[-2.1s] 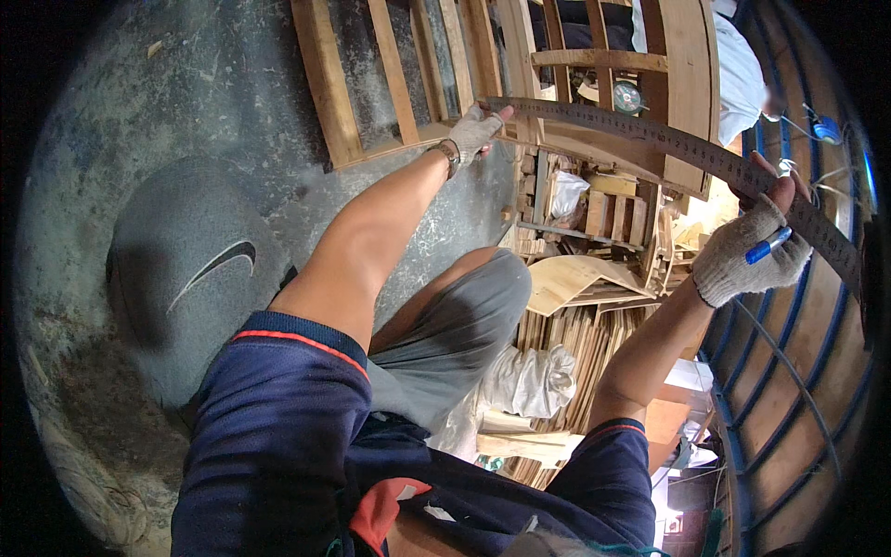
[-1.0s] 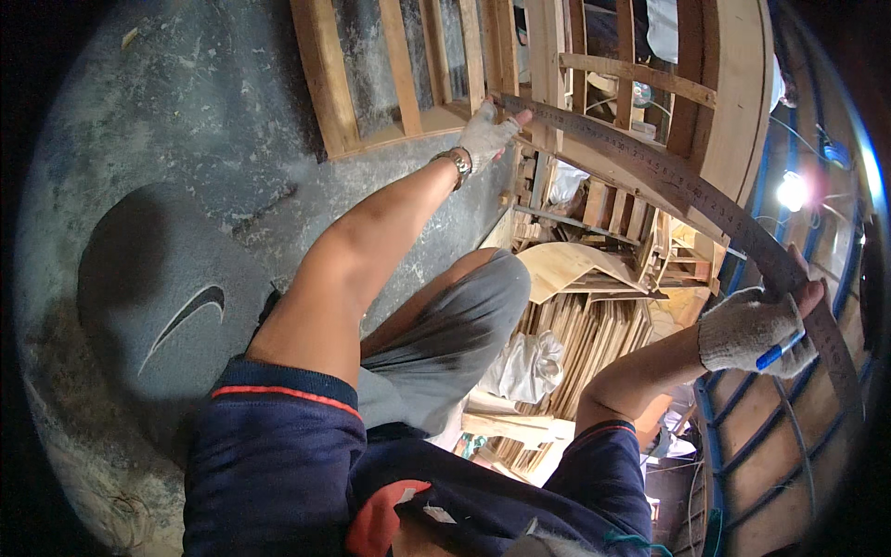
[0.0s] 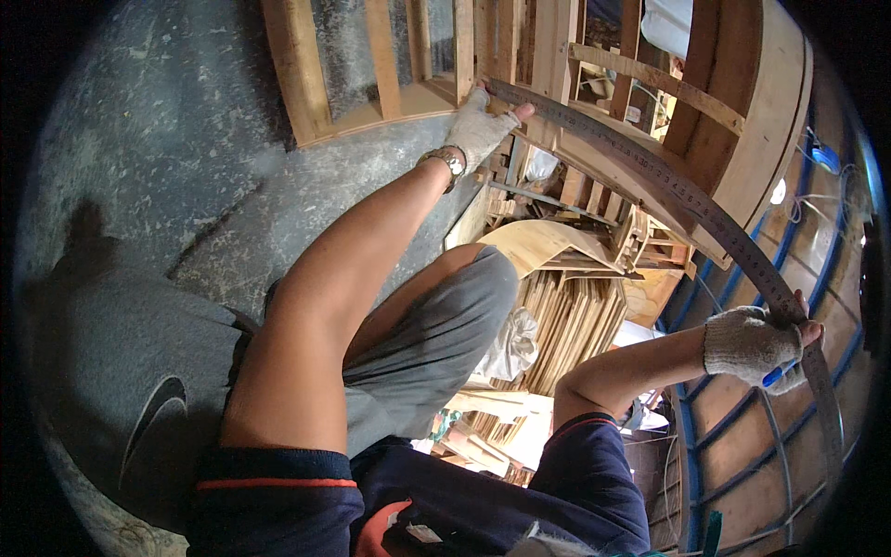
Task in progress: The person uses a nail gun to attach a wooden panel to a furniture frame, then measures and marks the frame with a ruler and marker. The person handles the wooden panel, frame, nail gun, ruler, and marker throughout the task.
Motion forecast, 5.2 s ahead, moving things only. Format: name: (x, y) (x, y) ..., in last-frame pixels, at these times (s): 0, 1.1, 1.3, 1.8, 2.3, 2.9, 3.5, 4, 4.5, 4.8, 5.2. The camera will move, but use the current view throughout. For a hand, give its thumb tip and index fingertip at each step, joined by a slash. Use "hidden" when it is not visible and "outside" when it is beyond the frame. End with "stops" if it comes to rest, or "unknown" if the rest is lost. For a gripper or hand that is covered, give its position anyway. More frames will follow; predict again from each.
long steel ruler: (707, 213) (759, 278) (763, 233) hidden hidden hidden hidden hidden hidden hidden hidden
blue-capped marker pen: (781, 370) (748, 321) (749, 319) (727, 42) (693, 30) hidden hidden hidden hidden hidden hidden
wooden furniture frame with plywood top: (557, 84) (557, 84) (557, 84) outside outside outside hidden hidden hidden hidden hidden
left hand: (534, 113)/(480, 86) (662, 254)/(682, 193) (697, 221)/(694, 205) unknown
right hand: (815, 327)/(809, 304) (792, 294)/(792, 273) (790, 280)/(783, 245) (726, 36)/(711, 41) (703, 28)/(686, 27) unknown

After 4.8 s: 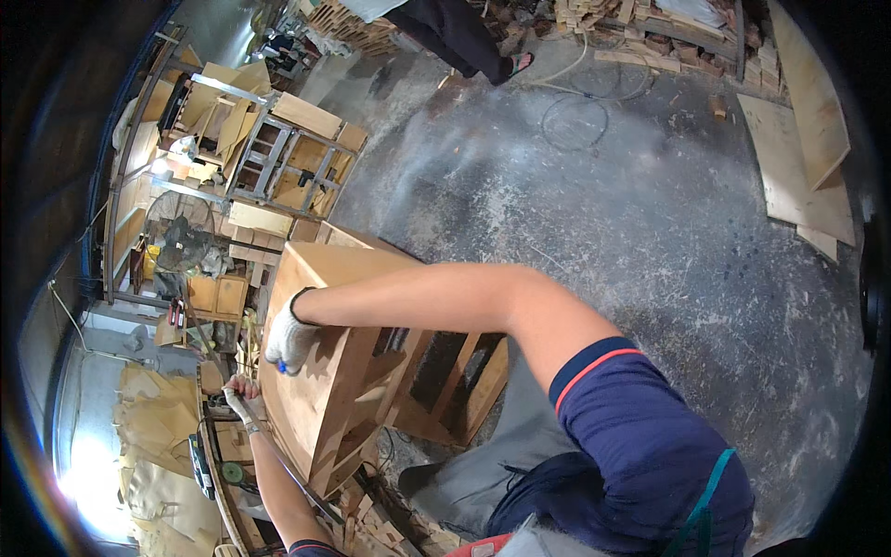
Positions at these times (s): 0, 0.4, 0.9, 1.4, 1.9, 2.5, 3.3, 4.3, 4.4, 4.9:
long steel ruler: (234, 387) (237, 388) (245, 383) (263, 382) (269, 382) (278, 380) (286, 375) (285, 370) stops
blue-capped marker pen: (281, 365) (279, 368) (293, 326) (240, 301) (260, 282) (264, 282) (266, 296) (265, 287) (267, 287) (265, 295)
left hand: (227, 380)/(235, 390) (229, 379)/(237, 389) (237, 369)/(244, 377) (234, 358)/(243, 367) (232, 362)/(240, 358) (237, 358)/(245, 349) (242, 352)/(251, 341) stops
right hand: (296, 378)/(291, 371) (294, 376)/(287, 368) (292, 354)/(292, 346) (223, 295)/(235, 300) (261, 298)/(271, 298) (270, 295)/(277, 300) (274, 314)/(280, 312) (270, 302)/(278, 304) (270, 303)/(278, 303) (271, 315)/(280, 312)

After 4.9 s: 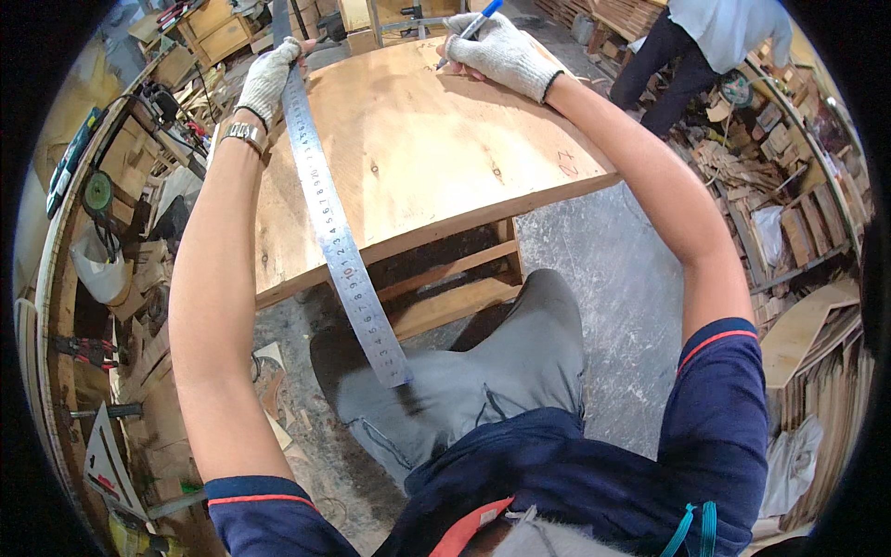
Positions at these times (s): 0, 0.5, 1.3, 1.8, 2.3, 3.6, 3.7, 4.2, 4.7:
right hand: (441, 43)/(452, 53) (440, 51)/(449, 56) (443, 47)/(453, 53) (442, 39)/(453, 46) (441, 59)/(451, 65) stops

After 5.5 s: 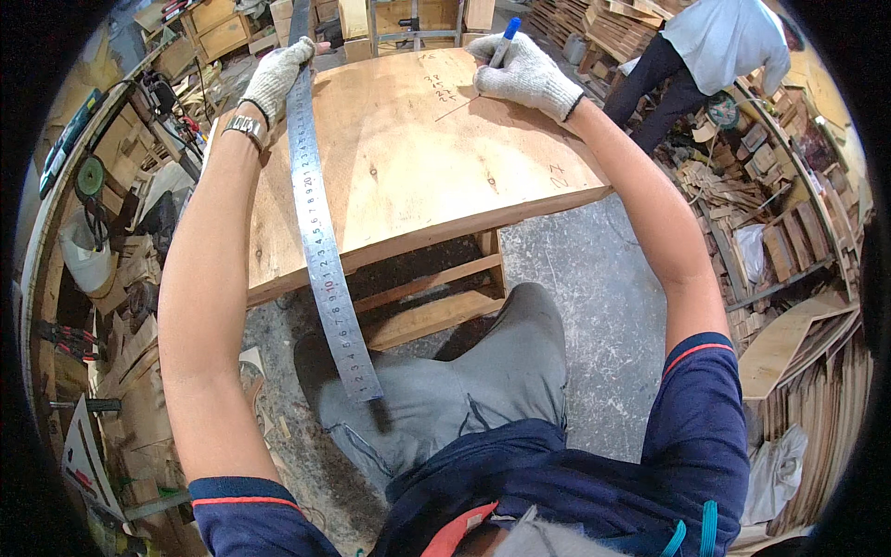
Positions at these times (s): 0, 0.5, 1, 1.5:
blue-capped marker pen: (501, 49) (482, 51) stops
right hand: (468, 74)/(472, 66) (447, 65)/(450, 67) (456, 60)/(457, 70) (452, 65)/(459, 80)

